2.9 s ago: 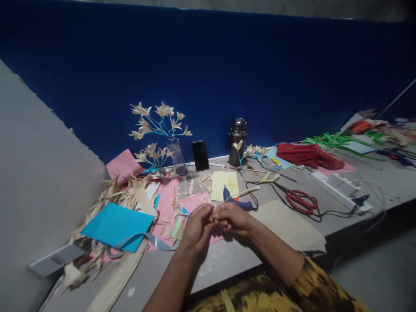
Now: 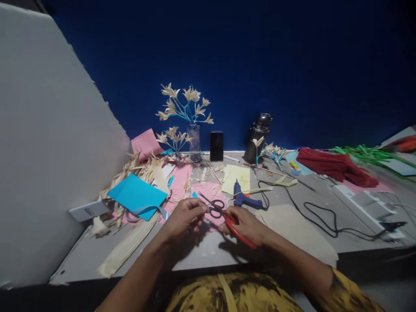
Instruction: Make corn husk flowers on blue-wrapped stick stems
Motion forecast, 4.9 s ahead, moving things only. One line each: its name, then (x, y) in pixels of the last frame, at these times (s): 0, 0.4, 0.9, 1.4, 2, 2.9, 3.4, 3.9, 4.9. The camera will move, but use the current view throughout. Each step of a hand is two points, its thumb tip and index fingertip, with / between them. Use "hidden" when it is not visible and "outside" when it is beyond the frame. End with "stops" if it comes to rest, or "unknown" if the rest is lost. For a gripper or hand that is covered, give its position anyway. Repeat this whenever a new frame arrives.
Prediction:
large red-handled scissors: (229, 220) (228, 220) (230, 206) (228, 205) (226, 212) (227, 215) (294, 207) (310, 204) (293, 189)
thin corn husk strip: (209, 207) (209, 206) (201, 202) (200, 203) (208, 198) (210, 199) (197, 193) (195, 182) (189, 199)
left hand: (210, 208)/(206, 214) (211, 207)/(208, 211) (200, 201)/(202, 210) (199, 201)/(202, 209) (212, 197)/(206, 202) (214, 198)/(206, 205) (201, 196)/(198, 196) (196, 184)/(197, 183) (191, 201)/(190, 211)
right hand: (220, 229)/(232, 225) (223, 230)/(229, 226) (222, 213)/(234, 220) (219, 209)/(232, 217) (218, 221)/(229, 222) (218, 223)/(232, 224) (291, 210)/(295, 213) (310, 203)/(313, 208) (222, 195)/(226, 205)

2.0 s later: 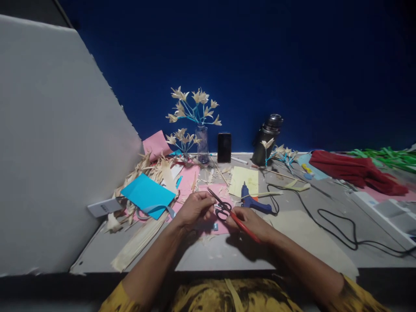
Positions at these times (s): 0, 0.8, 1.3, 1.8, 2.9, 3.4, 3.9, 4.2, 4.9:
large red-handled scissors: (233, 216) (234, 219) (306, 214) (325, 211) (320, 207) stops
thin corn husk strip: (215, 200) (217, 201) (205, 194) (202, 183) (196, 200) hidden hidden hidden hidden
left hand: (219, 199)/(213, 204) (221, 200)/(213, 207) (208, 198)/(205, 197) (204, 185)/(204, 184) (198, 202)/(197, 212) (224, 204)/(222, 207) (223, 201)/(221, 208) (224, 203)/(221, 209) (199, 181)/(201, 184)
right hand: (225, 224)/(237, 225) (225, 226)/(239, 228) (303, 216)/(308, 220) (325, 210)/(328, 216) (229, 198)/(233, 207) (228, 202)/(232, 210) (231, 202)/(227, 196) (232, 199)/(227, 201) (233, 197)/(231, 202)

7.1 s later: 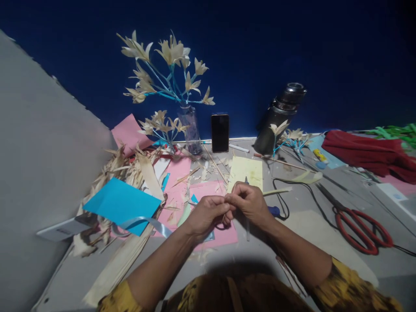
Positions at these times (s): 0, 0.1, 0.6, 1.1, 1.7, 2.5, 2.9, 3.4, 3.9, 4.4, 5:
left hand: (232, 206)/(233, 211) (233, 209)/(231, 213) (232, 212)/(233, 216) (234, 216)/(230, 218) (234, 210)/(234, 218) (233, 213)/(231, 216) (236, 216)/(233, 220) (224, 200)/(220, 203) (222, 202)/(223, 205) (224, 205)/(229, 208) (225, 201)/(223, 203)
right hand: (224, 194)/(236, 204) (223, 197)/(235, 206) (227, 202)/(231, 208) (225, 202)/(233, 208) (230, 193)/(228, 198) (229, 199)/(228, 197) (228, 204)/(228, 205) (223, 209)/(226, 209) (225, 205)/(228, 208) (229, 202)/(228, 204) (226, 204)/(223, 209)

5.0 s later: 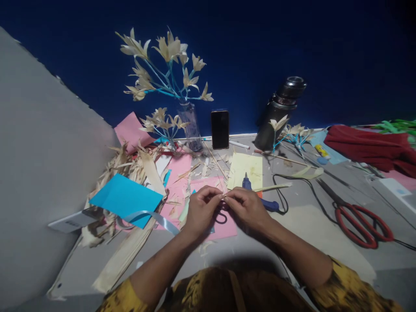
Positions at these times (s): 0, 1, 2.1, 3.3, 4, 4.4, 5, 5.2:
left hand: (224, 196)/(223, 197) (225, 197)/(224, 197) (225, 193)/(223, 200) (222, 192)/(221, 199) (218, 189)/(217, 196) (211, 187)/(211, 183) (223, 199)/(227, 205) (222, 198)/(225, 205)
right hand: (225, 198)/(222, 203) (226, 198)/(225, 204) (225, 200)/(227, 206) (226, 197)/(224, 202) (225, 201)/(227, 207) (226, 201)/(229, 207) stops

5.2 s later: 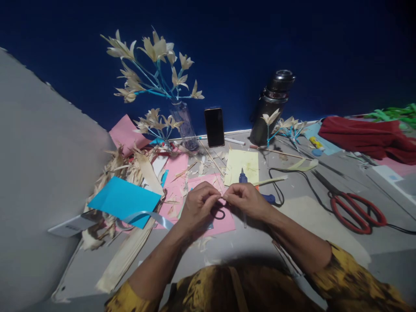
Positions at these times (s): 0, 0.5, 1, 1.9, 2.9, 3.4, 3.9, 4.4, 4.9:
left hand: (217, 194)/(221, 200) (211, 191)/(214, 189) (215, 198)/(221, 196) (226, 199)/(223, 196) (224, 197)/(221, 199) (230, 203)/(227, 207) (230, 205)/(227, 209) (226, 199)/(224, 204) (229, 202)/(225, 205)
right hand: (224, 197)/(227, 204) (228, 192)/(233, 199) (228, 196)/(233, 201) (223, 198)/(228, 203) (228, 194)/(225, 194) (225, 198)/(228, 199) (224, 200)/(226, 203) (223, 201)/(219, 194) (223, 201)/(226, 203)

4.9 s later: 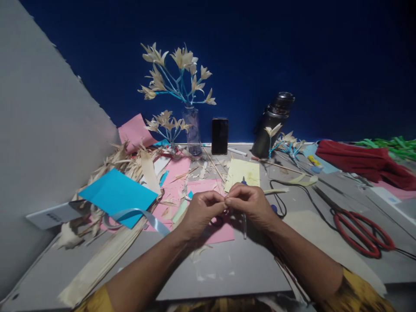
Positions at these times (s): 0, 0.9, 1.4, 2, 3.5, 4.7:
thin corn husk strip: (226, 202) (225, 198) (207, 185) (211, 186) (204, 182) (218, 189)
left hand: (231, 202)/(226, 207) (225, 197)/(222, 203) (209, 184)/(205, 189) (211, 186)/(206, 190) (205, 185)/(203, 189) (222, 193)/(218, 196)
right hand: (225, 201)/(228, 204) (229, 194)/(232, 201) (237, 186)/(230, 191) (234, 195)/(243, 216) (233, 155)/(233, 156) (219, 189)/(227, 194)

